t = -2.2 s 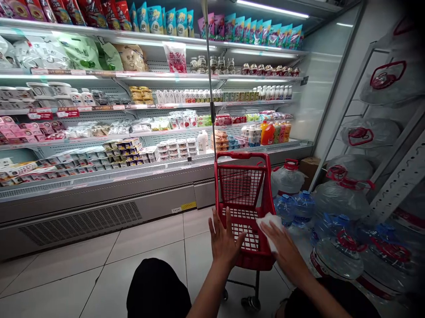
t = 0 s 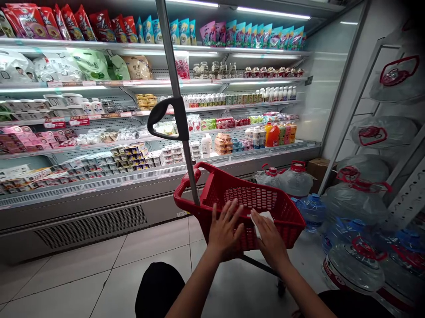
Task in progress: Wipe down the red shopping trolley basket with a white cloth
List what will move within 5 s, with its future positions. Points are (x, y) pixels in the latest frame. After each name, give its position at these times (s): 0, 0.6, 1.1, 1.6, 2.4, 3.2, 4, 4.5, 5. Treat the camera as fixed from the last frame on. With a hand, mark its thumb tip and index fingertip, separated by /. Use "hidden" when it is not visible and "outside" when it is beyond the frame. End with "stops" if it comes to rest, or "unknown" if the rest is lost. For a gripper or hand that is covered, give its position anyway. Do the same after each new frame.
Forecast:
red shopping trolley: (240, 210) (240, 208) (240, 206) (243, 202) (241, 207) (240, 209) (242, 213) (235, 208) (236, 210)
white cloth: (263, 221) (259, 213) (249, 212) (240, 211) (261, 215) (283, 223) (254, 255) (264, 227) (256, 244)
left hand: (240, 222)/(242, 204) (232, 220)/(232, 201) (236, 219)/(234, 200) (244, 220)/(242, 200) (234, 218)/(234, 202) (226, 218)/(229, 203) (229, 209)/(220, 200) (249, 232)/(238, 216) (234, 232)/(232, 211)
right hand: (254, 231)/(252, 212) (251, 221)/(248, 204) (245, 219)/(239, 205) (235, 221)/(230, 205) (260, 219)/(253, 207) (281, 226)/(274, 216) (267, 288)/(244, 253) (278, 257)/(259, 232) (266, 261)/(247, 253)

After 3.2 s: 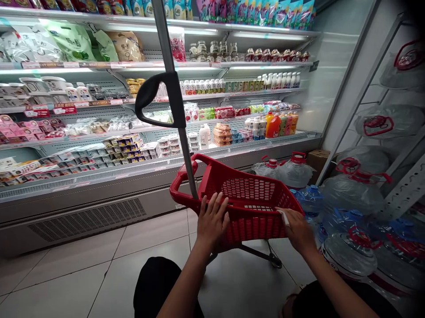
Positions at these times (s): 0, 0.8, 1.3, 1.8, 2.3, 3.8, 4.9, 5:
red shopping trolley: (240, 203) (243, 207) (236, 202) (237, 205) (241, 202) (241, 196) (235, 186) (235, 186)
white cloth: (284, 217) (256, 251) (267, 222) (258, 239) (264, 195) (247, 209) (235, 194) (245, 193)
left hand: (227, 213)/(230, 198) (229, 203)/(220, 194) (250, 226)/(239, 210) (235, 227)/(232, 206) (213, 205)/(203, 192) (226, 208)/(217, 194) (221, 214)/(219, 195) (220, 215)/(218, 196)
right hand: (282, 220)/(276, 209) (270, 283)/(246, 250) (280, 252)/(261, 227) (267, 256)/(248, 248) (273, 211)/(257, 198) (251, 224)/(240, 208) (245, 207)/(233, 194) (254, 200)/(244, 188)

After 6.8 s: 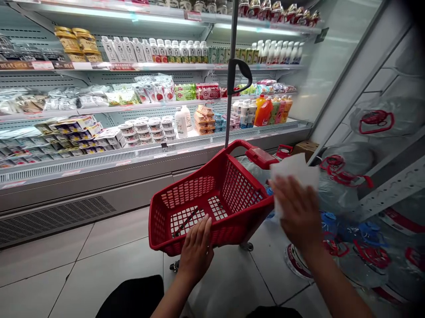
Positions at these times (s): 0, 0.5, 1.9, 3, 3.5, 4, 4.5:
red shopping trolley: (211, 199) (215, 209) (226, 208) (243, 211) (265, 210) (257, 207) (251, 203)
white cloth: (294, 175) (223, 232) (244, 226) (287, 212) (282, 238) (271, 237) (280, 222)
left hand: (207, 241)/(212, 220) (196, 258)/(204, 233) (191, 241)/(194, 223) (229, 255)/(232, 232) (253, 283)/(254, 232) (249, 269)/(243, 223) (245, 270)/(233, 217)
right hand: (288, 206)/(278, 182) (236, 257)/(216, 234) (249, 232)/(233, 216) (296, 229)/(279, 207) (298, 258)/(276, 232) (277, 254)/(264, 228) (294, 243)/(272, 218)

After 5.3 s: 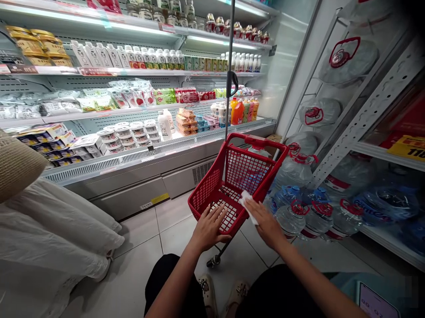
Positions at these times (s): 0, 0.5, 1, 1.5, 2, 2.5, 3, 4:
red shopping trolley: (236, 185) (235, 188) (225, 188) (223, 187) (225, 186) (226, 182) stops
white cloth: (248, 204) (245, 215) (234, 249) (238, 237) (254, 230) (232, 226) (230, 226) (265, 219)
left hand: (231, 239)/(230, 209) (237, 240)/(230, 209) (226, 234)/(228, 211) (221, 234)/(220, 212) (221, 230)/(220, 209) (223, 223)/(226, 206) (225, 224)/(225, 223) (228, 226)/(231, 209)
right hand: (258, 219)/(244, 202) (259, 231)/(240, 214) (244, 261)/(227, 241) (247, 252)/(233, 232) (267, 251)/(250, 229) (246, 244)/(231, 223) (243, 243)/(229, 221) (272, 238)/(262, 216)

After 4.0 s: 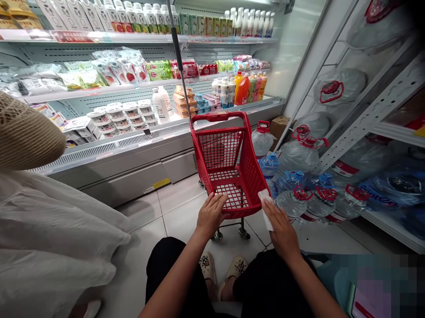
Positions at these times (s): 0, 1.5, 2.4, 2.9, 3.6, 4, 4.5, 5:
white cloth: (266, 206) (266, 222) (271, 216) (273, 206) (235, 191) (275, 195) (237, 193) (232, 193)
left hand: (227, 212)/(230, 195) (239, 205)/(234, 182) (245, 207)/(240, 188) (227, 195)/(228, 185) (223, 199)/(229, 183) (216, 198)/(227, 185) (218, 199)/(223, 183) (205, 196)/(211, 177)
right hand: (272, 224)/(263, 203) (276, 242)/(266, 219) (273, 234)/(268, 210) (275, 224)/(269, 202) (243, 208)/(234, 187) (280, 212)/(274, 191) (245, 210)/(236, 190) (240, 208)/(231, 188)

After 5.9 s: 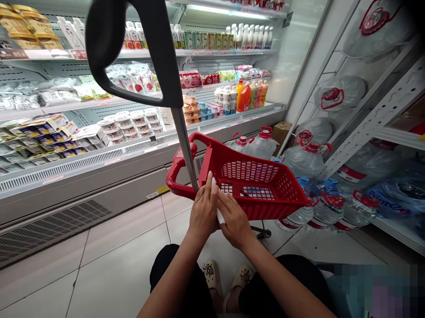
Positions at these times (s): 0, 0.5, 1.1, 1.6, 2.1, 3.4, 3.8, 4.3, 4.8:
red shopping trolley: (239, 181) (239, 180) (235, 179) (235, 179) (233, 177) (229, 176) (227, 176) (219, 175) (221, 175)
white cloth: (219, 210) (226, 199) (229, 196) (256, 202) (246, 200) (259, 203) (265, 210) (253, 212) (240, 221)
left hand: (213, 202)/(221, 184) (216, 201)/(224, 184) (214, 202)/(222, 184) (216, 204)/(224, 190) (213, 203)/(223, 184) (223, 206)/(234, 188) (227, 206)/(234, 186) (225, 207)/(230, 185) (234, 205)/(236, 191)
right hand: (224, 216)/(213, 193) (234, 214)/(225, 192) (237, 213)/(227, 193) (259, 216)/(252, 197) (251, 213)/(245, 195) (263, 214)/(258, 195) (267, 220)/(264, 200) (257, 220)/(253, 200) (247, 238)/(238, 217)

